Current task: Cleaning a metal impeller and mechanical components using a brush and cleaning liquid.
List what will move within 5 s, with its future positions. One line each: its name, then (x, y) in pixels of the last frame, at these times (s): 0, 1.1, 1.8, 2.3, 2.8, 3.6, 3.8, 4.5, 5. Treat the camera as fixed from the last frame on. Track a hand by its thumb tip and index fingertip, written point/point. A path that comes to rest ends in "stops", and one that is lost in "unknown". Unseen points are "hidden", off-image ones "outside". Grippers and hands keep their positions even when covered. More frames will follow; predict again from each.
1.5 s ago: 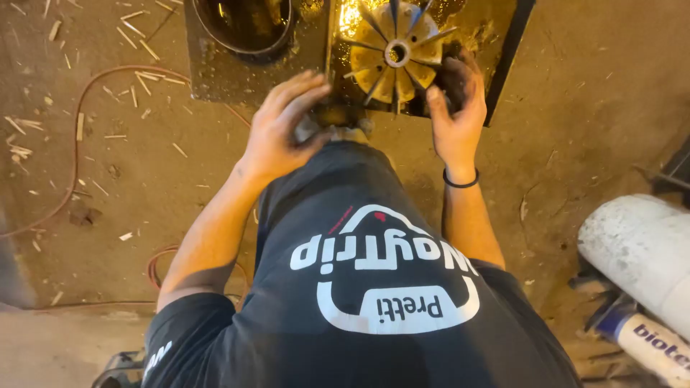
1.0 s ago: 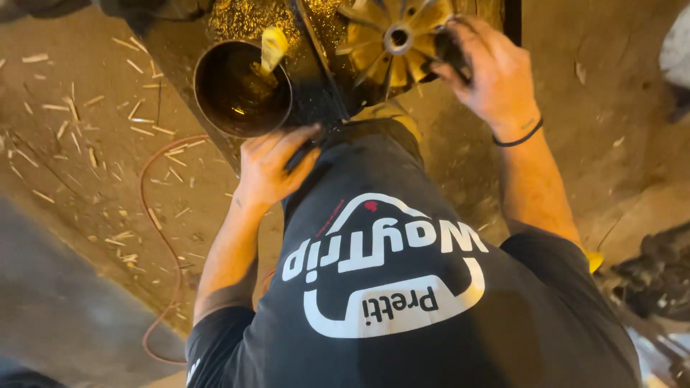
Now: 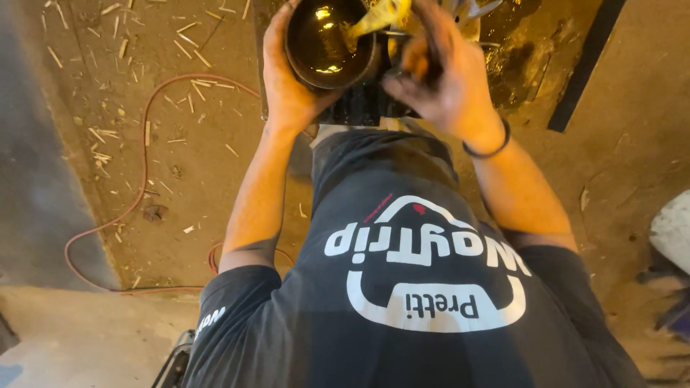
finned metal impeller: (453, 22) (519, 28) (529, 37) (529, 39) (536, 43) (533, 46) stops
yellow-handled brush: (377, 17) (558, 89) (537, 76) (518, 49) (552, 56) (554, 67) (569, 76) (550, 60) (554, 88)
round dark metal cup: (330, 41) (376, 23) stops
left hand: (348, 74)/(279, 4) (460, 94)/(489, 26) (466, 93)/(496, 33) (464, 91)/(501, 33) (465, 98)/(506, 38) (462, 100)/(501, 44) (462, 99)/(499, 44) stops
right hand: (395, 82)/(418, 7) (603, 72)/(621, 72) (584, 59)/(599, 69) (598, 51)/(603, 56) (606, 44)/(620, 41) (605, 45)/(614, 54) (617, 48)/(626, 51) (615, 54)/(617, 67) (599, 71)/(604, 83)

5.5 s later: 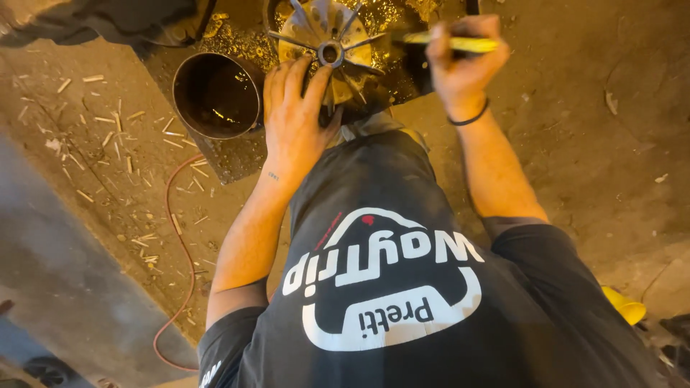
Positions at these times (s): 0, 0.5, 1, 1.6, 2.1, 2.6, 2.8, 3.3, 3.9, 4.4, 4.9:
finned metal impeller: (330, 54) (327, 47) (300, 53) (306, 57) (309, 51) (305, 53) (307, 59) (312, 58) (312, 59) (315, 57) (329, 65)
yellow-handled brush: (442, 42) (405, 41) (403, 44) (403, 72) (416, 40) (413, 35) (419, 43) (430, 31) (442, 17) outside (265, 57)
left hand: (338, 110)/(326, 65) (341, 106)/(322, 60) (344, 106)/(316, 59) (350, 114)/(319, 60) (348, 118)/(316, 57) (347, 119)/(315, 59) (345, 116)/(320, 60) (346, 113)/(323, 58) (343, 118)/(323, 61) (345, 119)/(327, 61) (339, 168)/(338, 141)
right hand: (431, 36)/(448, 42) (418, 25)/(439, 27) (410, 23)/(428, 22) (412, 54)/(430, 58) (419, 14)/(438, 20) (404, 15)/(423, 21) (415, 12)/(434, 16) unknown

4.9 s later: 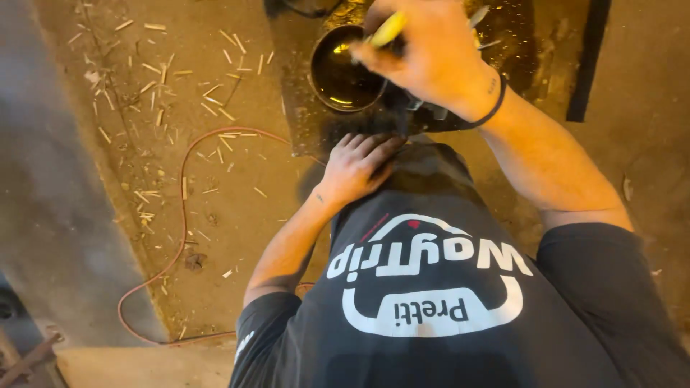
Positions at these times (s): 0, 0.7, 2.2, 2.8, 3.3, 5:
finned metal impeller: (437, 59) (437, 59) (438, 47) (438, 44) (435, 48) (436, 53)
yellow-handled brush: (379, 36) (478, 48) (503, 42) (509, 46) hidden (504, 26)
left hand: (388, 165)/(398, 138) (399, 147)/(414, 126) (418, 113)/(413, 48) (421, 112)/(411, 43) (419, 115)/(416, 47) (426, 112)/(414, 52)
right hand: (362, 49)/(381, 34) (546, 31)/(540, 45) (516, 34)/(531, 36) (509, 34)/(523, 38) unknown

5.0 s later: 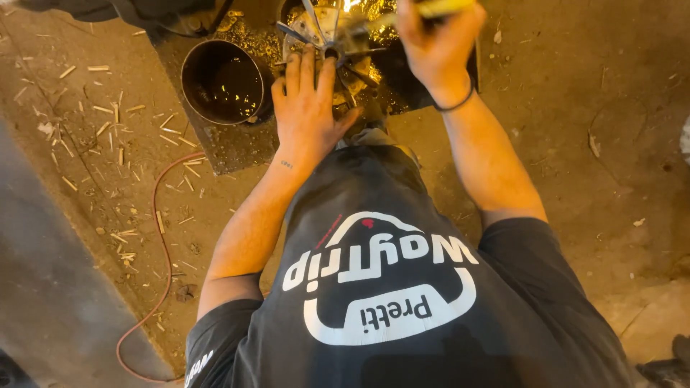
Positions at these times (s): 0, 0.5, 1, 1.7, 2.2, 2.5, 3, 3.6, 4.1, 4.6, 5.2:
finned metal impeller: (331, 55) (337, 61) (340, 61) (327, 53) (328, 60) (332, 60) (333, 63) (335, 61) (329, 62) (327, 69) (348, 86)
yellow-handled brush: (408, 15) hidden hidden (417, 49) (413, 68) (416, 63) (420, 59) (410, 37) (425, 48) (449, 34) (278, 119)
left hand: (356, 109)/(328, 53) (357, 115)/(332, 62) (357, 118)/(334, 63) (354, 112)/(331, 60) (349, 118)/(332, 66) (348, 116)/(334, 65) (350, 120)/(335, 68) (353, 121)/(338, 68) (349, 116)/(334, 69) (343, 117)/(334, 75) (316, 201)/(309, 178)

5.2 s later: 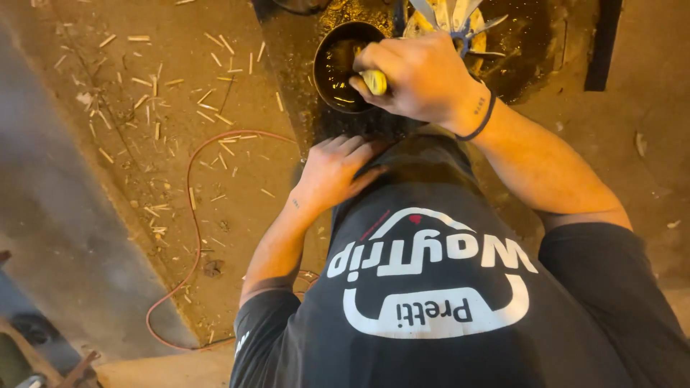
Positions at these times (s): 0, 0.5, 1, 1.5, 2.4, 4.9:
finned metal impeller: (453, 41) (453, 41) (414, 17) (398, 12) (395, 8) (417, 14)
yellow-handled brush: (367, 75) (451, 28) (511, 62) (484, 7) outside hidden
left hand: (382, 172)/(377, 146) (385, 142)/(402, 122) (387, 82)/(399, 27) (397, 86)/(392, 25) (404, 83)/(390, 21) (406, 90)/(397, 43)
right hand: (356, 87)/(374, 74) (521, 25)/(518, 36) (518, 51)/(528, 58) outside outside unknown

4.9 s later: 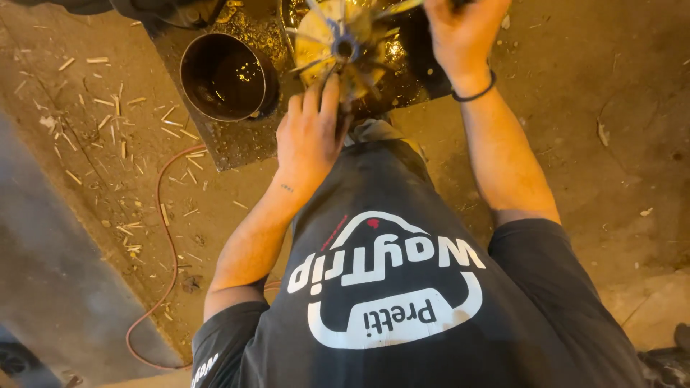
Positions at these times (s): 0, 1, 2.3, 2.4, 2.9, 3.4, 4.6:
finned metal impeller: (344, 50) (339, 82) (312, 83) stops
yellow-handled brush: hidden (456, 58) (396, 42) (410, 7) (394, 61) (397, 69) (413, 51)
left hand: (349, 116)/(333, 74) (331, 142)/(323, 103) (312, 145)/(291, 99) (313, 145)/(292, 100) (312, 146)/(292, 101) (315, 145)/(295, 100) (316, 141)/(297, 99)

